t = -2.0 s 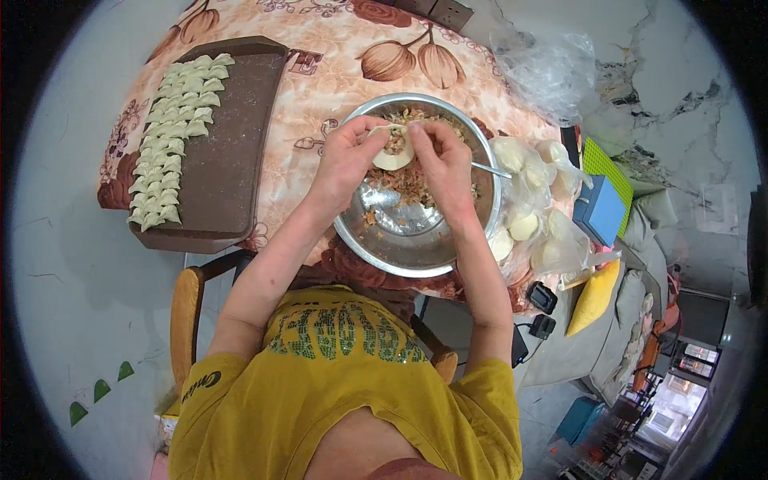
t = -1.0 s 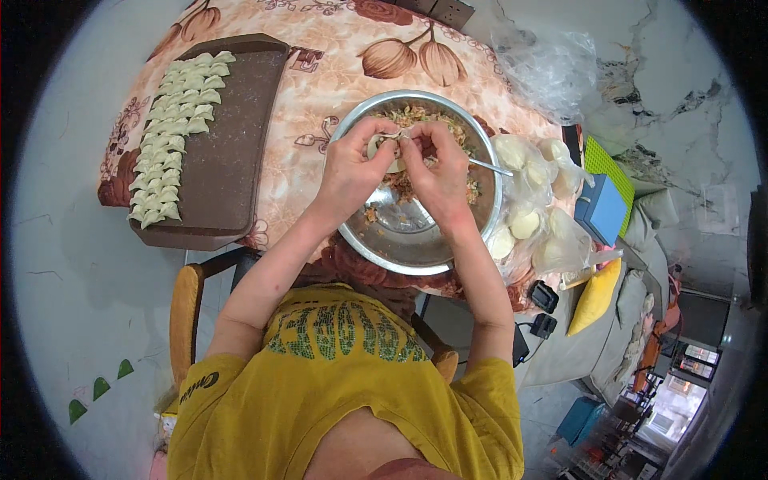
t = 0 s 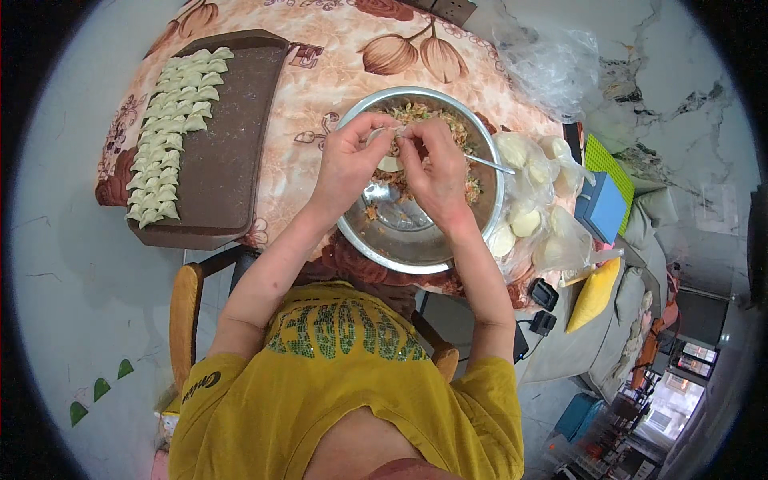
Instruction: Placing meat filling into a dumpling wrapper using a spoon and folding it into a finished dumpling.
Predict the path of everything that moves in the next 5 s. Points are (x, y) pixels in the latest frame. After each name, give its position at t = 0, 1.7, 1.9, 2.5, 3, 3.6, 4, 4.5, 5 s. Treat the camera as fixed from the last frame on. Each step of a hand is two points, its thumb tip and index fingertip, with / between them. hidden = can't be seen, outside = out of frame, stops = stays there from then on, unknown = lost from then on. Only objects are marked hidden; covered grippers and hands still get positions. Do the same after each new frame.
filled dumpling wrapper: (391, 149) (396, 150) (397, 153) (396, 152) (397, 154) (399, 152) (399, 157) (403, 152) (406, 158)
left hand: (390, 132)/(397, 126) (394, 137)/(393, 130) (394, 140)/(396, 134) (393, 141)/(393, 138) (396, 141)/(398, 134) (391, 142)/(391, 138) (397, 148)/(398, 137) (379, 143)/(397, 119) (398, 164)/(414, 133)

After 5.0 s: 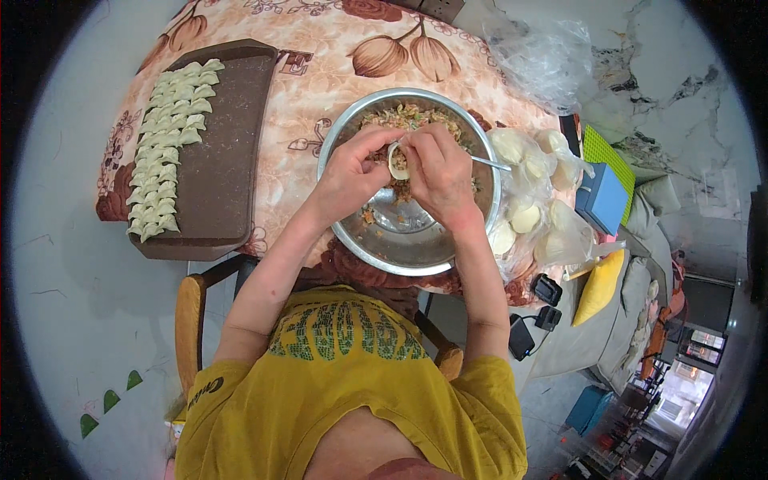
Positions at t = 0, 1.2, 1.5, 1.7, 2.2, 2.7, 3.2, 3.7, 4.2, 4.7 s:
filled dumpling wrapper: (398, 161) (384, 141) (383, 133) (384, 134) (381, 135) (382, 137) (383, 138) stops
left hand: (391, 167)/(406, 135) (385, 149)/(394, 126) (373, 132)/(380, 112) (377, 137)/(384, 116) (382, 144)/(384, 116) (384, 148)/(388, 121) (385, 148)/(389, 122) (383, 151)/(390, 121) stops

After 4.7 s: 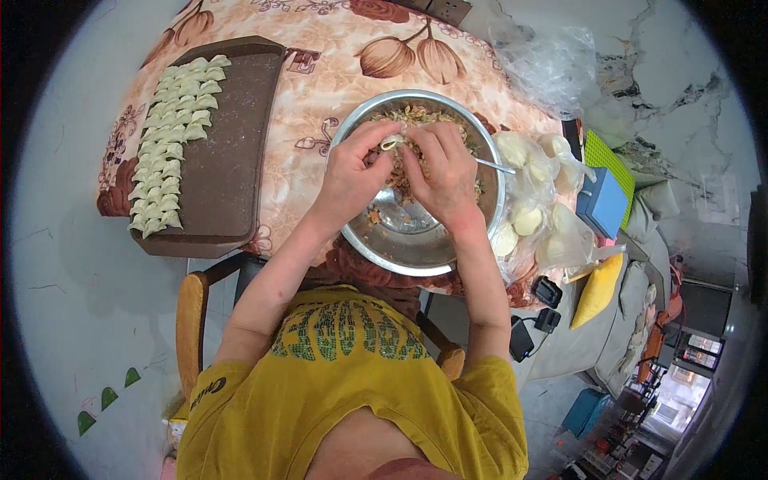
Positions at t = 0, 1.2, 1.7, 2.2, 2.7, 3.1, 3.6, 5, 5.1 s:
filled dumpling wrapper: (392, 143) (396, 147) (398, 151) (400, 155) (399, 156) (399, 156) (399, 157) (401, 139) (399, 137)
left hand: (389, 153)/(398, 125) (391, 152)/(401, 128) (396, 155)/(407, 132) (400, 157)/(409, 137) (400, 158)/(409, 140) (401, 158)/(409, 146) (404, 160)/(410, 144) (399, 155)/(402, 123) (397, 154)/(401, 122)

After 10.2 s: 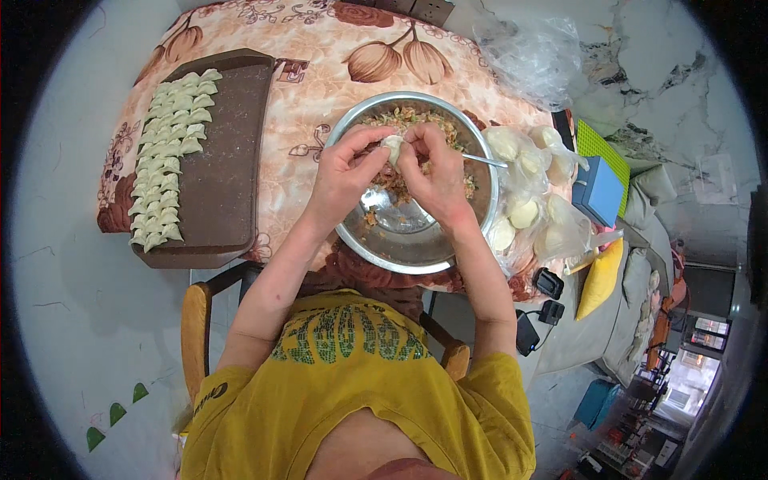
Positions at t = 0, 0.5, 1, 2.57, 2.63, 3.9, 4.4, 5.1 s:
filled dumpling wrapper: (392, 149) (393, 150) (395, 152) (396, 157) (397, 157) (395, 162) (382, 129) (385, 135)

